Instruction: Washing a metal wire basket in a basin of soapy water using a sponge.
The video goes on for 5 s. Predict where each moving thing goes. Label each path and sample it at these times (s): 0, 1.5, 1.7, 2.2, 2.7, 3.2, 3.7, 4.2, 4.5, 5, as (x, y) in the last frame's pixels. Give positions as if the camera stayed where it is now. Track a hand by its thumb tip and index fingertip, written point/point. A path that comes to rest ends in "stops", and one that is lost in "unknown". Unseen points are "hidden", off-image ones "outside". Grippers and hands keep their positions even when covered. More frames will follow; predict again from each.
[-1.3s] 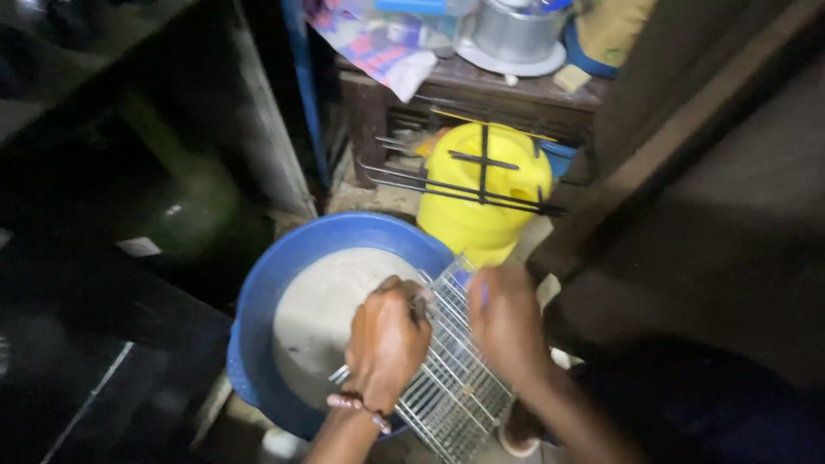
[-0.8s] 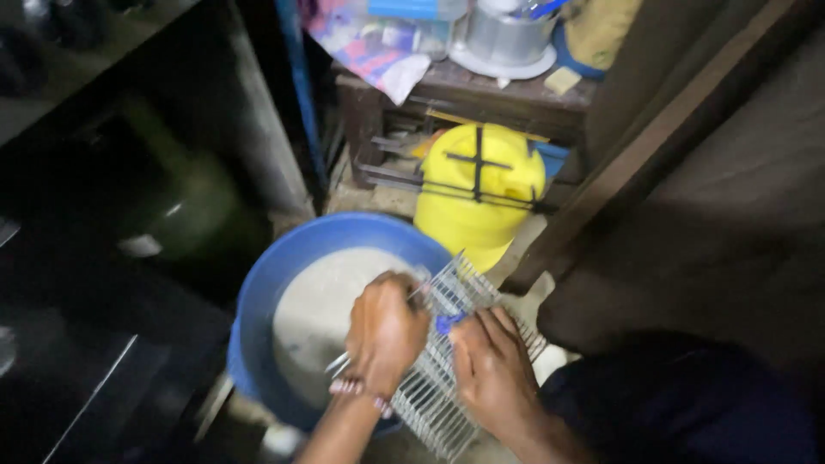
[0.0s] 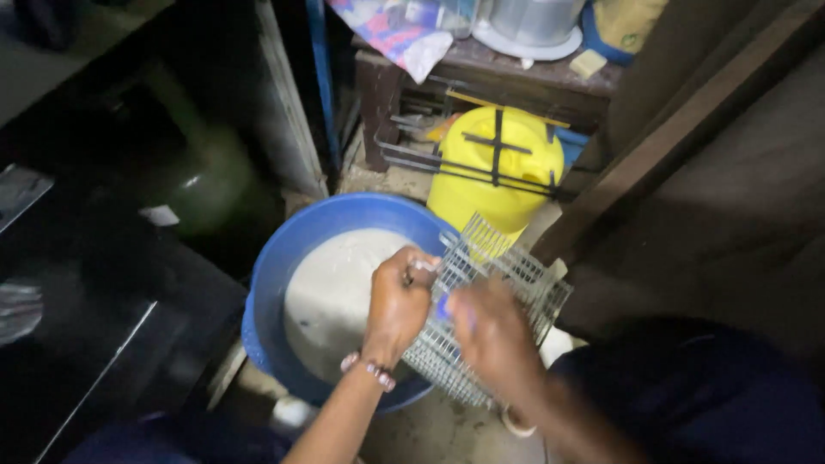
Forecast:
metal wire basket: (487, 309) (492, 296) (489, 293) (491, 298) (487, 302) (485, 311) (490, 299) (475, 306) (466, 306) (473, 310)
blue sponge: (447, 307) (445, 279) (443, 282) (440, 300) (438, 284) (436, 278) (423, 282) (529, 255) (538, 279) (501, 318)
left hand: (432, 265)/(439, 271) (432, 264)/(442, 265) (430, 263)/(440, 267) (434, 258)/(435, 280) (428, 323)/(443, 328) (414, 317)/(436, 316) (418, 313)/(434, 320) (400, 306)/(417, 313) (408, 272)/(412, 274) (444, 267)/(407, 299)
right hand: (456, 301)/(454, 299) (461, 305)/(444, 283) (459, 305)/(438, 290) (456, 316)/(434, 306) (446, 298)/(433, 279) (452, 288)/(431, 284) (433, 306)/(417, 296) (521, 270)/(520, 254) (529, 273)/(536, 264) (504, 336)/(500, 353)

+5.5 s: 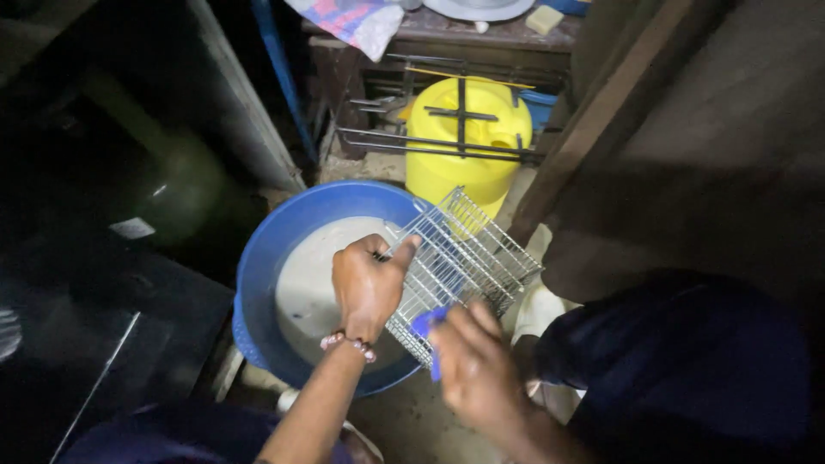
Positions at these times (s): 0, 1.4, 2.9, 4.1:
metal wire basket: (458, 273) (453, 271) (421, 275) (446, 258)
blue sponge: (431, 329) (399, 308) (471, 236) (531, 233)
left hand: (413, 235)/(380, 273) (418, 234)/(395, 266) (387, 241)/(380, 263) (398, 225)/(386, 246)
right hand: (451, 331)/(436, 333) (425, 297)/(422, 302) (473, 238)/(470, 226) (522, 233)/(518, 220)

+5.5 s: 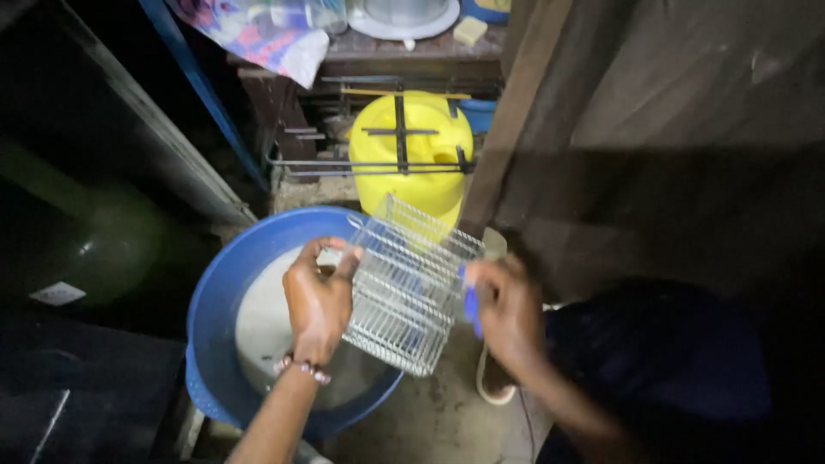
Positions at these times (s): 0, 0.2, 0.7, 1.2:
blue sponge: (472, 299) (438, 370) (467, 316) (451, 392)
right hand: (475, 289)/(462, 289) (450, 334)/(438, 336) (472, 298)/(459, 296) (456, 358)/(448, 355)

